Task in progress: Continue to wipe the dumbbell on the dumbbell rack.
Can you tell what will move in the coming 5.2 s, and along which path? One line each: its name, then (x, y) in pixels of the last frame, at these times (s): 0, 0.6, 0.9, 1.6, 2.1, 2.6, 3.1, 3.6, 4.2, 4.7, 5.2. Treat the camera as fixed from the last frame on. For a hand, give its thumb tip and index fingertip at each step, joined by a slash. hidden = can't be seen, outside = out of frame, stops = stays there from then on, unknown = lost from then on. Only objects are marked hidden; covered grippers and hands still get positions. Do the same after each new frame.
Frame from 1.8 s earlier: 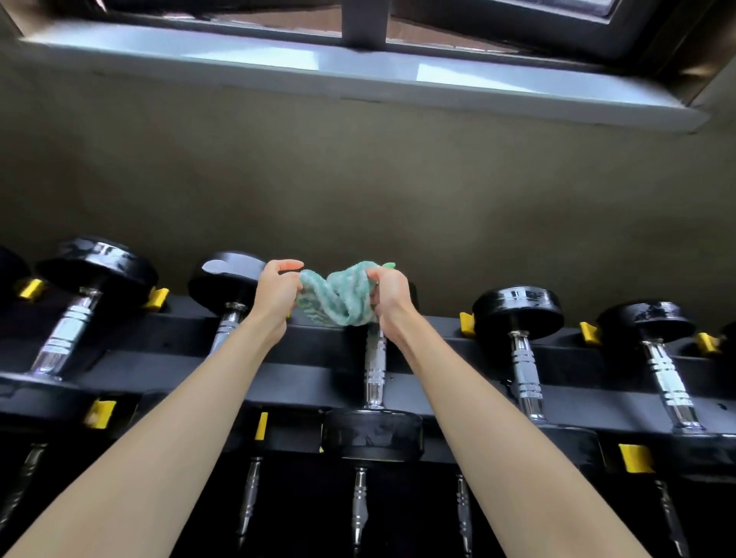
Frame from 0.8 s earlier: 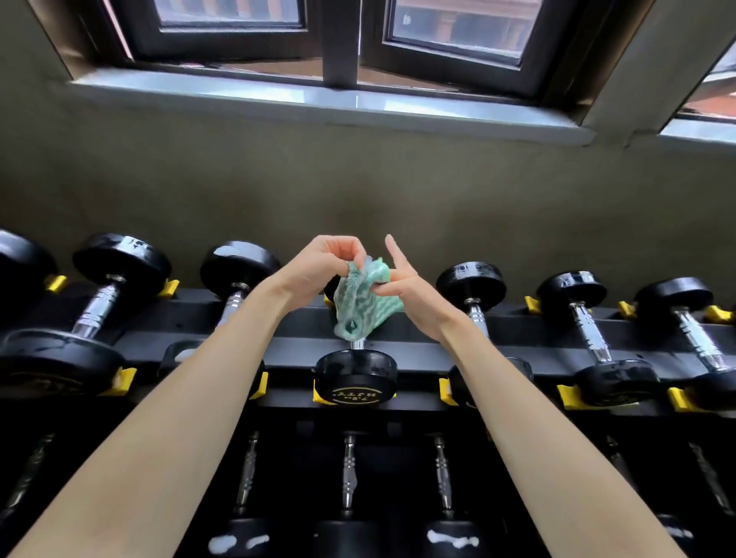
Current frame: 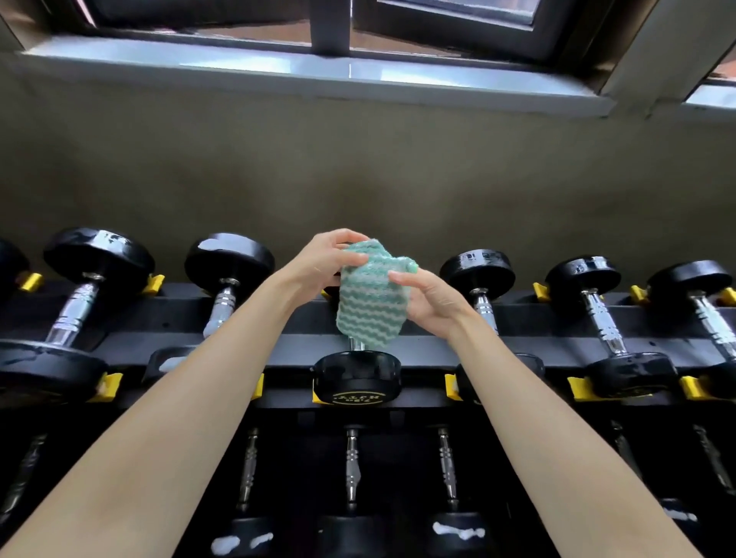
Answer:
green and white striped towel: (374, 293) (362, 297) (361, 326) (368, 337) (404, 312) (361, 311) (353, 339) (408, 346) (406, 364) (324, 384) (256, 375)
left hand: (367, 261)/(374, 248) (330, 336)/(338, 337) (324, 345)/(339, 347) (318, 342)/(332, 340) (329, 317)/(342, 317) (331, 314)/(347, 313) (331, 319)/(343, 319) (339, 331)/(343, 338) (322, 344)/(324, 341) (254, 354)/(260, 346) (122, 333)/(138, 327)
right hand: (383, 279)/(370, 267) (367, 317)/(364, 300) (370, 335)/(358, 324) (379, 330)/(377, 327) (416, 303)/(406, 300) (370, 319)/(358, 307) (359, 341)/(358, 338) (412, 333)/(419, 329) (412, 360)/(414, 357) (335, 370)/(332, 357) (259, 364)/(260, 352)

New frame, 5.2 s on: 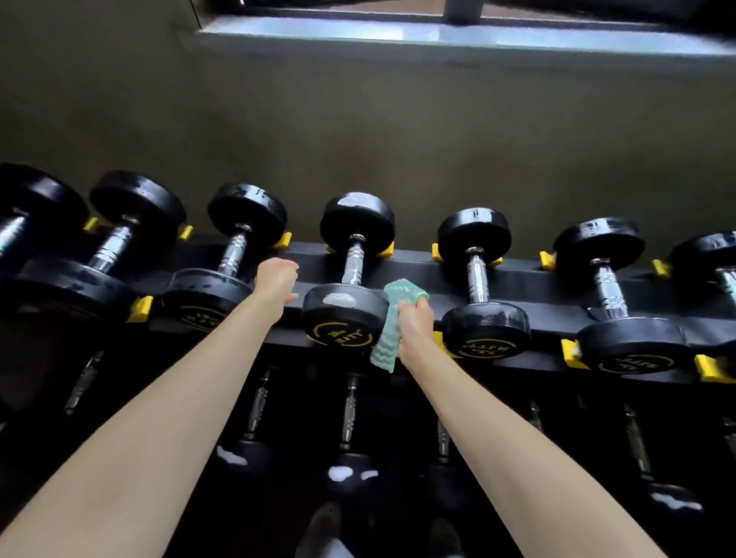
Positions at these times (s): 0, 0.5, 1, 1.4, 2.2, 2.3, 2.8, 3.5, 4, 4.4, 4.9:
green and white striped towel: (396, 318) (374, 290) (320, 289) (299, 343) (325, 259) (329, 253) (370, 237) (350, 247) (330, 265) (347, 276) (371, 260)
left hand: (291, 269)/(297, 268) (297, 295)/(308, 291) (268, 300)/(283, 293) (255, 295)/(266, 291) (294, 253)/(314, 256) (299, 247)/(318, 249) (333, 204)/(358, 226) (310, 257)/(323, 262) (297, 263)/(309, 266) (297, 264)/(310, 267) (316, 263)/(330, 266)
right hand: (399, 308)/(397, 298) (368, 298)/(356, 306) (312, 304)/(306, 311) (311, 332)/(304, 328) (356, 268)/(346, 241) (356, 271)/(344, 244) (358, 231)/(360, 229) (368, 260)/(356, 259) (338, 264)/(342, 257) (360, 273)/(361, 266) (380, 253)/(366, 247)

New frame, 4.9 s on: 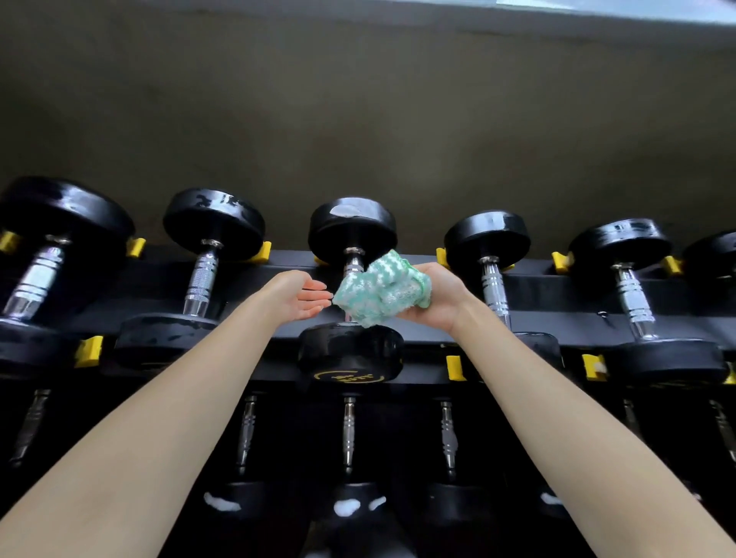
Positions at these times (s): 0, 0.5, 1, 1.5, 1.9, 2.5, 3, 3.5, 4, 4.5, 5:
green and white striped towel: (382, 289) (380, 281) (396, 287) (394, 261) (363, 281) (371, 304) (408, 352) (420, 356) (332, 325) (352, 295) (421, 237)
left hand: (311, 288)/(327, 290) (346, 270)/(353, 267) (377, 272)/(398, 274) (321, 259)/(328, 259) (320, 302)/(328, 310) (319, 309)/(327, 312) (324, 301)/(325, 302) (300, 331)/(305, 335) (288, 341)/(302, 340) (276, 300)/(289, 298) (352, 271)/(349, 276)
right hand: (391, 278)/(375, 275) (400, 290)/(389, 277) (418, 278)/(396, 280) (390, 262)/(392, 259) (365, 291)/(369, 289) (381, 314)/(388, 309) (422, 365)/(407, 360) (419, 354)/(425, 341) (335, 327)/(331, 325) (348, 291)/(346, 285) (421, 235)/(420, 238)

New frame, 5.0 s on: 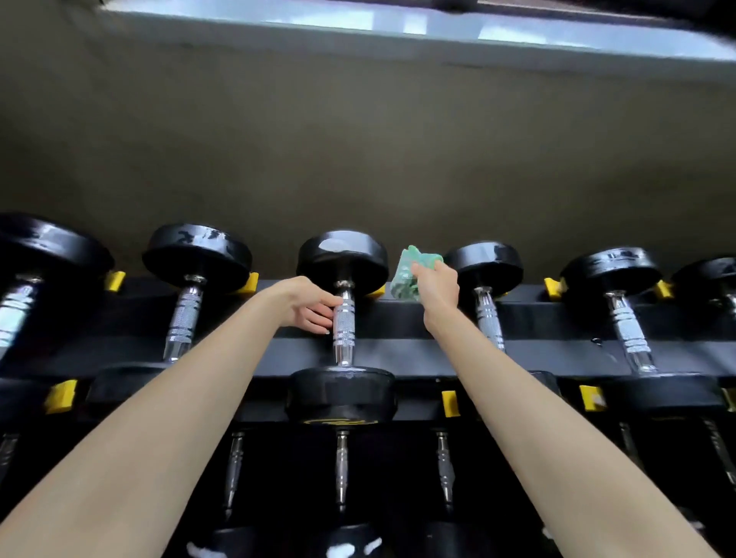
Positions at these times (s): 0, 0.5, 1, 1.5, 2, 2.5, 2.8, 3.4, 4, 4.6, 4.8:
green and white striped towel: (413, 270) (392, 245) (330, 217) (304, 253) (320, 269) (343, 275) (340, 275) (348, 279) (347, 284) (411, 256) (409, 272)
left hand: (342, 307)/(339, 311) (323, 322)/(340, 305) (317, 319)/(333, 311) (281, 319)/(295, 321) (290, 313)/(310, 296) (308, 265)/(313, 263) (308, 252)/(316, 250) (338, 274)/(355, 258) (356, 282)/(339, 254) (298, 273)/(304, 277) (332, 307)/(332, 307)
right hand: (413, 269)/(412, 271) (397, 242)/(394, 250) (330, 219)/(333, 220) (303, 249)/(306, 251) (324, 256)/(305, 255) (355, 269)/(343, 261) (359, 275)/(355, 273) (355, 277)/(353, 282) (354, 277)/(340, 273) (415, 244)/(416, 241) (409, 260)/(418, 259)

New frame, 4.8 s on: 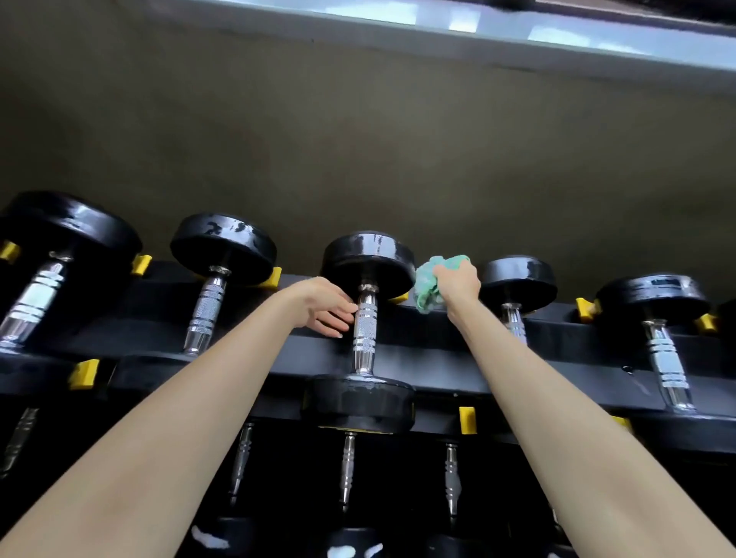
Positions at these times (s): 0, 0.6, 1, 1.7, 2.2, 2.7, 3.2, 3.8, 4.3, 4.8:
green and white striped towel: (436, 281) (375, 259) (338, 288) (422, 302) (420, 274) (369, 273) (373, 334) (390, 382) (468, 504) outside
left hand: (355, 312)/(354, 311) (339, 329)/(350, 320) (294, 326)/(306, 321) (330, 312)/(343, 314) (345, 322)/(362, 320) (331, 337)/(357, 324) (314, 359)/(341, 354) (302, 368)/(339, 362) (348, 383)/(382, 371) outside
right hand: (438, 269)/(446, 268) (376, 245)/(388, 259) (342, 273)/(350, 286) (424, 291)/(419, 281) (424, 260)/(423, 257) (369, 251)/(365, 260) (368, 323)/(380, 322) (383, 359)/(390, 350) (476, 488)/(481, 486) outside

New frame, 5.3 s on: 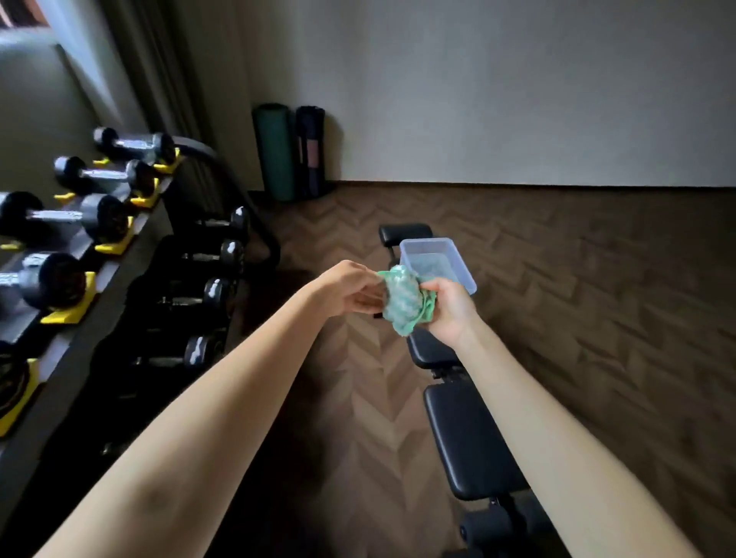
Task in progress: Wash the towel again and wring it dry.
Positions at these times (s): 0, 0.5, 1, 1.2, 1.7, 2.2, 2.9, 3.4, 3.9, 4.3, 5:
green and white striped towel: (405, 299) (468, 253) (457, 236) (452, 256) (438, 285) (438, 281) (436, 296) (438, 294) (445, 261) (444, 260) (433, 285)
left hand: (379, 286)/(385, 289) (444, 237)/(452, 242) (448, 224)/(452, 228) (446, 247)/(449, 245) (430, 281)/(432, 283) (433, 272)/(435, 275) (424, 290)/(424, 295) (432, 292)/(430, 296) (444, 250)/(440, 247) (439, 248)/(437, 251) (438, 277)/(439, 279)
right hand: (420, 293)/(401, 280) (484, 253)/(476, 247) (466, 241)/(466, 236) (453, 261)/(452, 256) (443, 290)/(441, 291) (452, 283)/(450, 286) (448, 294)/(445, 295) (447, 299)/(443, 301) (456, 261)/(457, 257) (459, 257)/(456, 262) (440, 290)/(436, 287)

